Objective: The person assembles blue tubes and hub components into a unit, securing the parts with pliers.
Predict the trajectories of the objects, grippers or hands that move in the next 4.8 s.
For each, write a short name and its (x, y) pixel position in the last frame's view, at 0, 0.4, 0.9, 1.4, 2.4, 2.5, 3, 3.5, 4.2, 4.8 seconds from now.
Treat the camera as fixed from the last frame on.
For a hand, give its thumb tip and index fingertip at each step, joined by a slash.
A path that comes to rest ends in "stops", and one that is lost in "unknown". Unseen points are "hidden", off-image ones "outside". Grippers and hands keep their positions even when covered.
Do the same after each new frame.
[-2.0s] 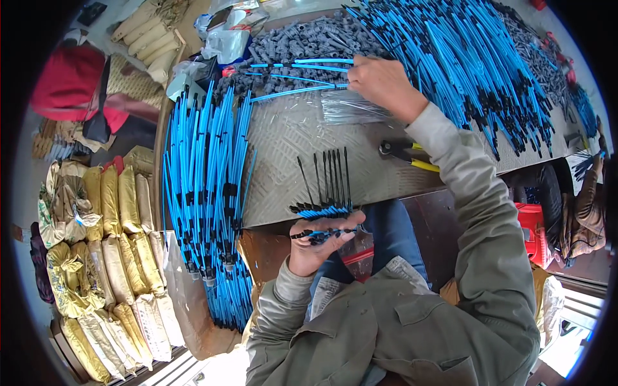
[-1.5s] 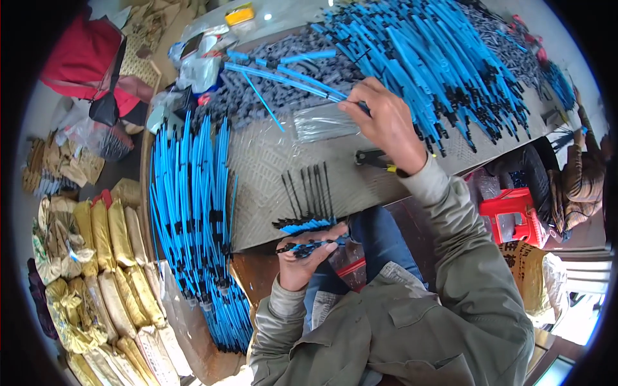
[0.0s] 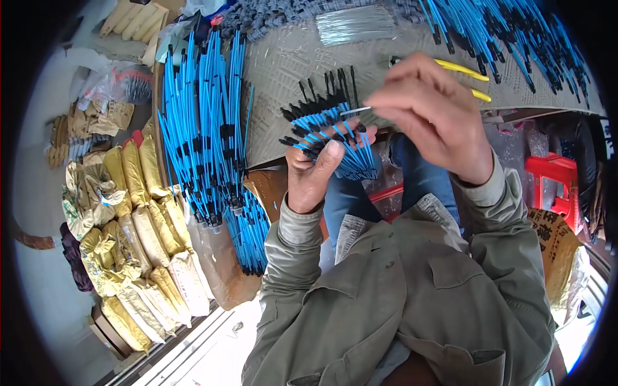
thin metal wire: (357, 110) (348, 119) (338, 126) (338, 129) (329, 129) (326, 131) (329, 134) (319, 143) (317, 144) (328, 144)
left hand: (340, 148)/(349, 121) (340, 153)/(340, 121) (338, 157)/(330, 127) (346, 159)/(336, 126) (333, 151)/(332, 134) (331, 149)/(331, 134) (341, 151)/(339, 140) (346, 162)/(341, 133) (327, 157)/(327, 133) (364, 158)/(356, 130)
right hand: (385, 113)/(383, 103) (383, 121)/(366, 111) (376, 124)/(362, 116) (379, 129)/(362, 119) (377, 128)/(357, 119) (374, 133)/(354, 121) (372, 130)/(355, 124) (372, 136)/(352, 125) (362, 141)/(353, 135) (342, 45)/(339, 38)

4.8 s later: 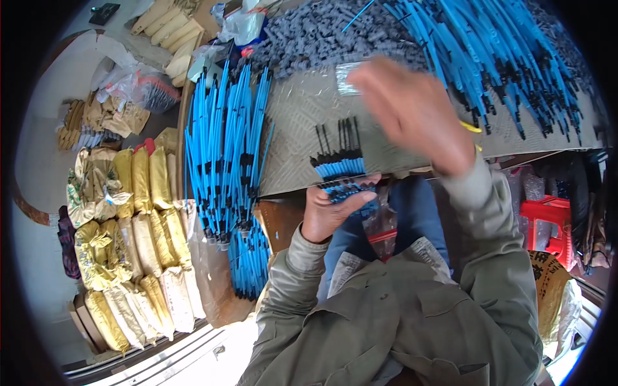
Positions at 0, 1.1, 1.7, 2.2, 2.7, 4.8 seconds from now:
thin metal wire: (340, 181) (318, 171) (320, 171) (317, 174) (321, 178) (313, 194)
thin metal wire: hidden hidden (365, 137) (358, 139) (356, 144) (347, 162)
left hand: (370, 197)/(366, 172) (358, 189)/(360, 185) (356, 188)/(355, 171) (357, 190)/(358, 165) (362, 195)/(359, 166) (353, 210)/(358, 189)
right hand: (365, 97)/(363, 91) (384, 134)/(385, 130) (393, 145)/(382, 133) (394, 147)/(379, 136) (389, 146)/(383, 143) (364, 166)/(358, 155)

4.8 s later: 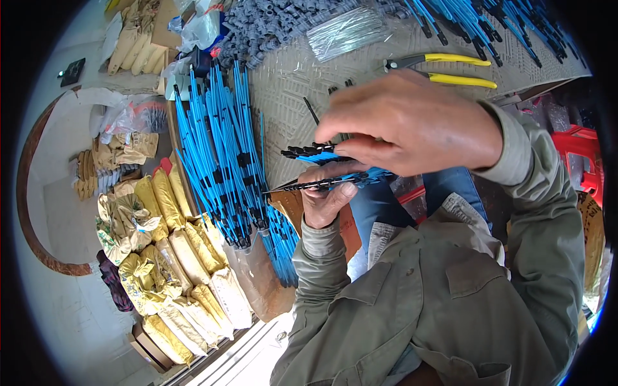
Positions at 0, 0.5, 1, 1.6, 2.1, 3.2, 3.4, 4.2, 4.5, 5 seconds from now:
thin metal wire: (309, 184) (310, 183) (316, 184) (319, 185) (316, 185) (319, 184) (320, 184) (324, 176) (320, 177) (325, 173)
thin metal wire: (326, 145) (317, 145) (323, 145) (323, 146) (318, 148) (304, 159) (305, 162) (302, 153) hidden hidden
left hand: (356, 191)/(359, 164) (359, 187)/(357, 164) (365, 186)/(365, 164) (361, 191)/(358, 169) (355, 187)/(350, 169) (361, 190)/(355, 172) (362, 192)/(357, 173) (365, 185)/(358, 169) stops
right hand: (348, 144)/(336, 134) (342, 147)/(328, 139) (354, 139)/(335, 138) (351, 143)/(334, 138) (342, 145)/(332, 139) (327, 159)/(318, 149) (328, 158)/(318, 151) (322, 149)/(313, 144) (322, 152)/(313, 146) (320, 156)/(317, 146)

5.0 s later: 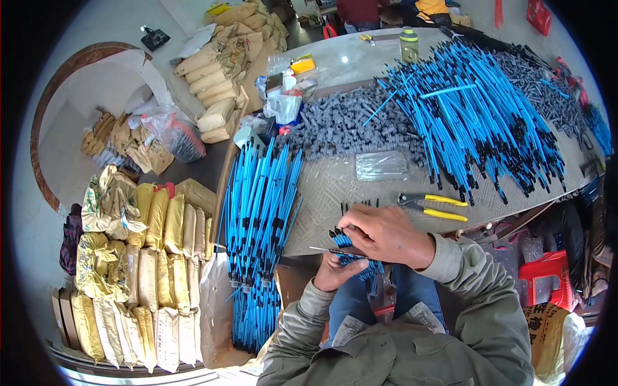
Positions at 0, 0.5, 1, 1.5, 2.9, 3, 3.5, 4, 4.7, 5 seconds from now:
bundle of blue ribs with black tips: (345, 242) (342, 244) (342, 247) hidden (358, 259) (360, 258) (361, 258) (362, 259) (365, 262) (363, 264)
thin metal wire: (338, 252) (342, 256) (337, 258) hidden (349, 264) (348, 258) (349, 267) (359, 270) (364, 282) (361, 284)
thin metal wire: hidden hidden hidden hidden (368, 276) (364, 274) (351, 254) (363, 280) (371, 291) (369, 292)
thin metal wire: hidden hidden hidden hidden hidden hidden hidden hidden (373, 164) (383, 199)
left hand: (365, 266)/(365, 253) (366, 267)/(370, 256) (362, 271)/(366, 258) (365, 272)/(365, 262) (371, 285)/(380, 262) (366, 289)/(377, 261) (326, 294)/(332, 261) (352, 264)/(372, 235) (349, 262)/(373, 234) (353, 254)/(373, 234)
right hand: (350, 233)/(351, 226) (353, 233)/(350, 227) (347, 235)/(344, 228) (344, 233)/(349, 231) (365, 246)/(349, 228) (363, 242)/(347, 223) (358, 233)/(346, 211) (361, 210)/(350, 198) (385, 174)/(379, 168) (394, 207)/(386, 201)

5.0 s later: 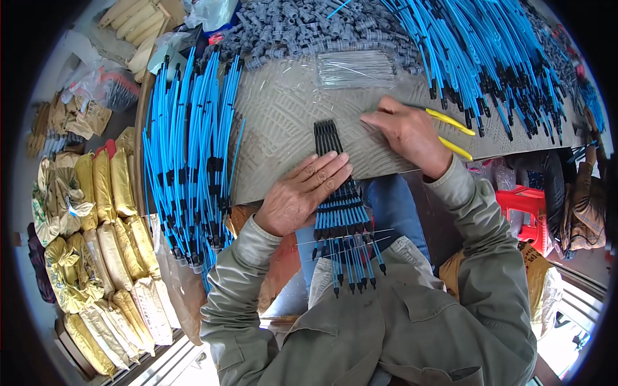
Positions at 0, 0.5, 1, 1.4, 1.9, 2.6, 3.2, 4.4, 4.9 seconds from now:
bundle of blue ribs with black tips: (340, 210) (339, 214) (344, 214) (349, 213) (355, 209) (354, 210) (342, 204) (341, 193) (405, 224)
thin metal wire: (340, 237) (336, 244) (341, 242) (354, 236) (368, 229) (369, 232) hidden hidden hidden
thin metal wire: (359, 118) (343, 120) (342, 119) (343, 118) (338, 118) (333, 120) (323, 126) (326, 132) hidden
left hand: (324, 196)/(350, 167) (324, 196)/(349, 169) (314, 207)/(350, 167) (319, 210)/(351, 166) (315, 210)/(354, 166) (321, 212)/(356, 167) (350, 223)/(352, 168) (358, 204)/(349, 161) (412, 251)/(413, 231)
right hand: (376, 129)/(364, 121) (376, 123)/(361, 118) (368, 115)/(354, 112) (363, 118)/(360, 115) (355, 110)/(351, 110) (347, 117)/(349, 115) (366, 286)/(375, 259) (325, 213)/(313, 185) (400, 234)/(386, 221)

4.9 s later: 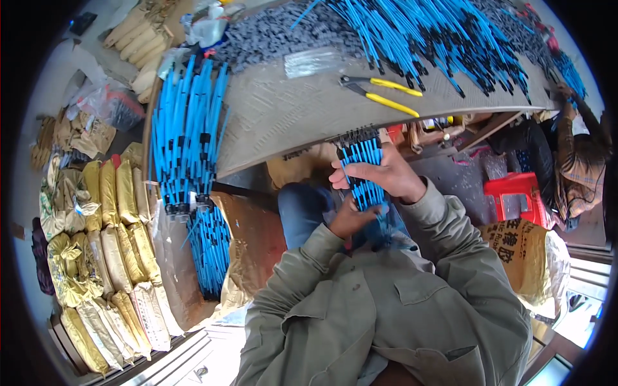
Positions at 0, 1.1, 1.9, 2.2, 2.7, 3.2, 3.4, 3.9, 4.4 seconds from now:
bundle of blue ribs with black tips: (363, 174) (372, 156) (372, 164) (370, 178) (369, 184) (366, 180) (367, 181) stops
gray plastic hub: hidden hidden (319, 149) (328, 159) (317, 155) (325, 155) (328, 155) (332, 150) (340, 149)
left hand: (381, 208)/(381, 192) (256, 67)/(252, 58) (315, 153)/(320, 136) (323, 167)/(325, 139) (307, 159)/(310, 134) (308, 158)/(317, 138) (311, 159)/(319, 140) (337, 169)/(321, 141) (343, 170)/(331, 139)
right hand: (349, 169)/(338, 163) (360, 156)/(352, 153) (361, 170)/(351, 170) (357, 182)/(346, 182) (357, 189)/(342, 172) (354, 187)/(340, 169) (354, 187)/(343, 177) (357, 183)/(349, 179) (355, 188)/(351, 183)

